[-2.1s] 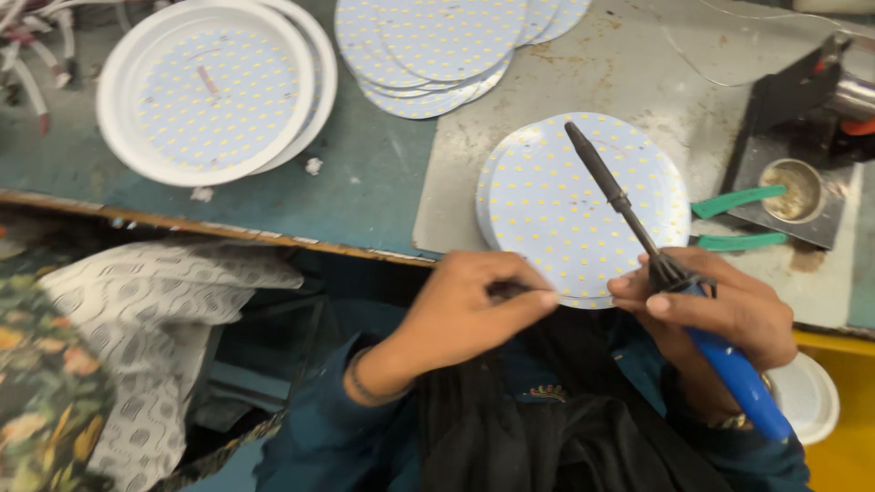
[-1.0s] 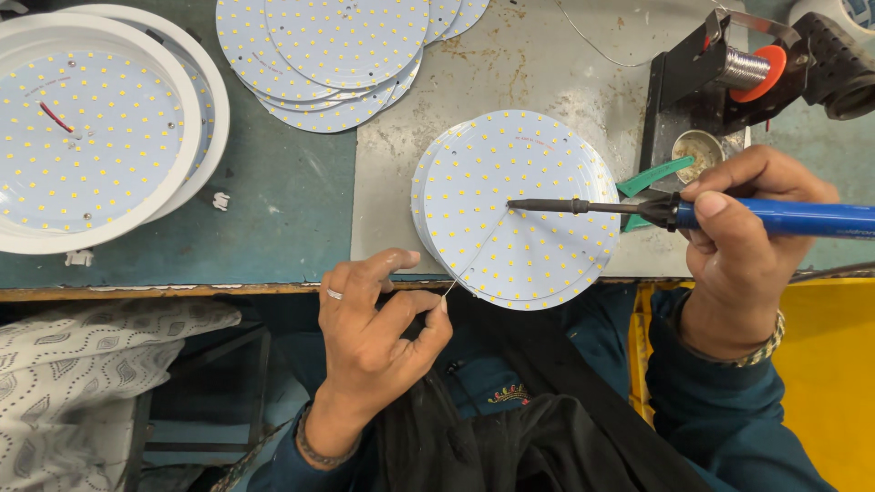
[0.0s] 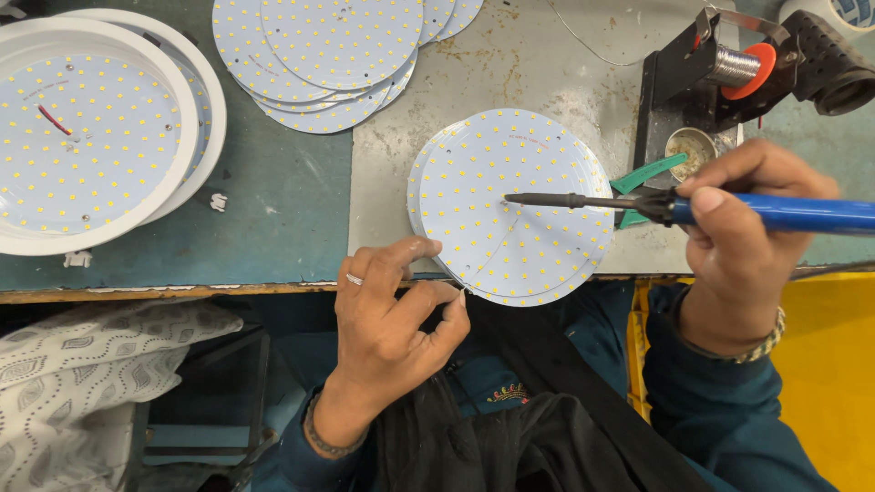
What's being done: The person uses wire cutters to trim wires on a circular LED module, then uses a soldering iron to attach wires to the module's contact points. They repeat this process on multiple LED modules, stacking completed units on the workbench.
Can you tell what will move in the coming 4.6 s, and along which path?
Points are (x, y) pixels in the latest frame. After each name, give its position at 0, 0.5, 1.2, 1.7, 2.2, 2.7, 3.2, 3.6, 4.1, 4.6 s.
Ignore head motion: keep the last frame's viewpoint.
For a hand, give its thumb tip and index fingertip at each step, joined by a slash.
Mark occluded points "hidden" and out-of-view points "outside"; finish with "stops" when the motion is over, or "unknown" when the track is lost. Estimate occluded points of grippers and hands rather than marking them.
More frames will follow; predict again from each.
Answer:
blue-handled soldering iron: (686, 209) (702, 200) (688, 217) (715, 214) (755, 193) (747, 206) (700, 224) (686, 224) (713, 224) (702, 231)
piece of solder wire: (491, 253) (490, 253) (492, 245) (467, 241) (308, 179) (406, 212) (487, 239) (489, 237) (504, 235) (517, 228)
round LED board: (514, 202) (514, 202) (514, 202) (503, 206) (453, 191) (296, 84) stops
left hand: (456, 300)/(446, 294) (457, 299)/(449, 295) (471, 272)/(462, 272) (431, 271)/(419, 266) (322, 240)/(327, 235) (431, 210)/(421, 205) (463, 267)/(451, 270) (467, 253)/(455, 254) (490, 251)/(477, 252) (501, 244)/(487, 242)
right hand: (715, 195)/(706, 193) (753, 181)/(728, 193) (726, 201)/(714, 205) (763, 198)/(744, 201) (839, 184)/(804, 193) (816, 197)/(784, 208) (738, 211)/(727, 207) (717, 212)/(702, 211) (757, 208)/(743, 216) (737, 216)/(745, 208)

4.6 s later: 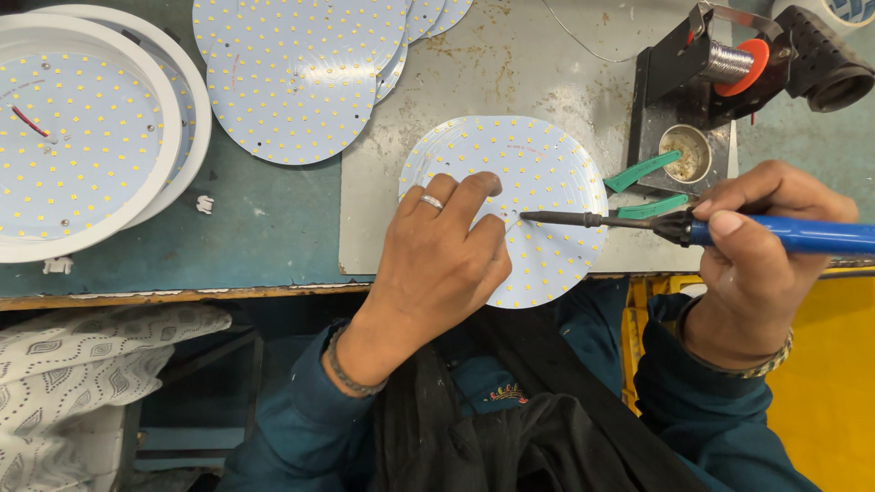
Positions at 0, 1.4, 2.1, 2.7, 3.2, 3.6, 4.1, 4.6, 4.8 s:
blue-handled soldering iron: (694, 230) (727, 211) (735, 203) (587, 223) (660, 182) (728, 195) (677, 214) stops
piece of solder wire: (511, 227) (464, 283) (504, 268) (544, 254) (465, 253) (471, 261) (467, 246) stops
round LED board: (513, 213) (509, 208) (263, 31) (296, 1) stops
left hand: (496, 242)/(482, 241) (447, 301)/(437, 297) (229, 119)/(236, 114) (527, 265)/(520, 255) (407, 280)/(395, 282) (418, 304)/(407, 301) (416, 291)/(405, 289) (424, 276)/(414, 269) (424, 281)/(414, 275)
right hand: (729, 215)/(736, 207) (798, 204)/(769, 221) (803, 207)/(771, 208) (548, 260)/(578, 239) (624, 214)/(651, 189) (793, 200)/(762, 197) (712, 203)/(703, 197) (701, 200)/(692, 199) (716, 195)/(703, 196)

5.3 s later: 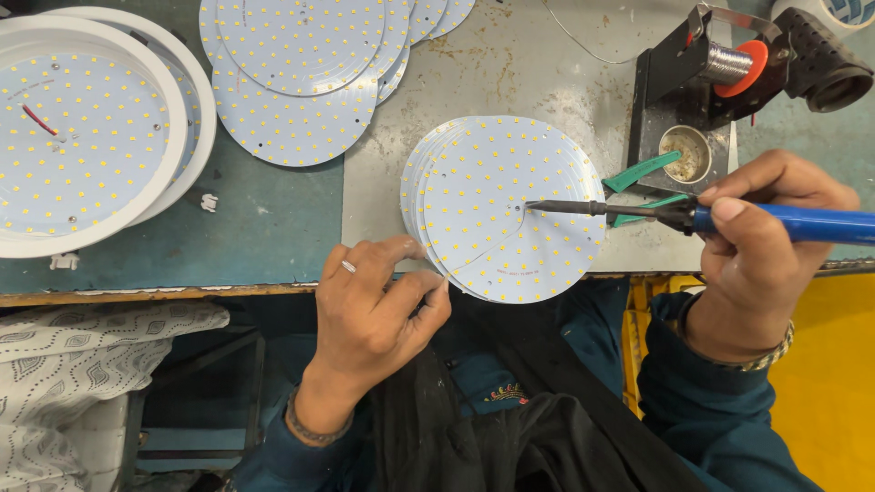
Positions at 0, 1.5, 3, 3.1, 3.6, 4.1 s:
blue-handled soldering iron: (699, 217) (714, 214) (698, 218) (695, 218) (680, 218) (674, 209)
piece of solder wire: (485, 251) (587, 316) (485, 246) (483, 244) (474, 243) (471, 244)
round LED board: (514, 209) (523, 207) (315, 41) stops
left hand: (440, 285)/(428, 280) (518, 341)/(504, 334) (435, 281)/(423, 276) (433, 280)/(421, 275) (428, 276)/(419, 271) (428, 272)/(414, 274)
right hand: (739, 204)/(725, 202) (759, 202)/(742, 202) (745, 205)/(729, 206) (737, 206)/(721, 205) (714, 207)/(703, 204) (707, 196)/(694, 197)

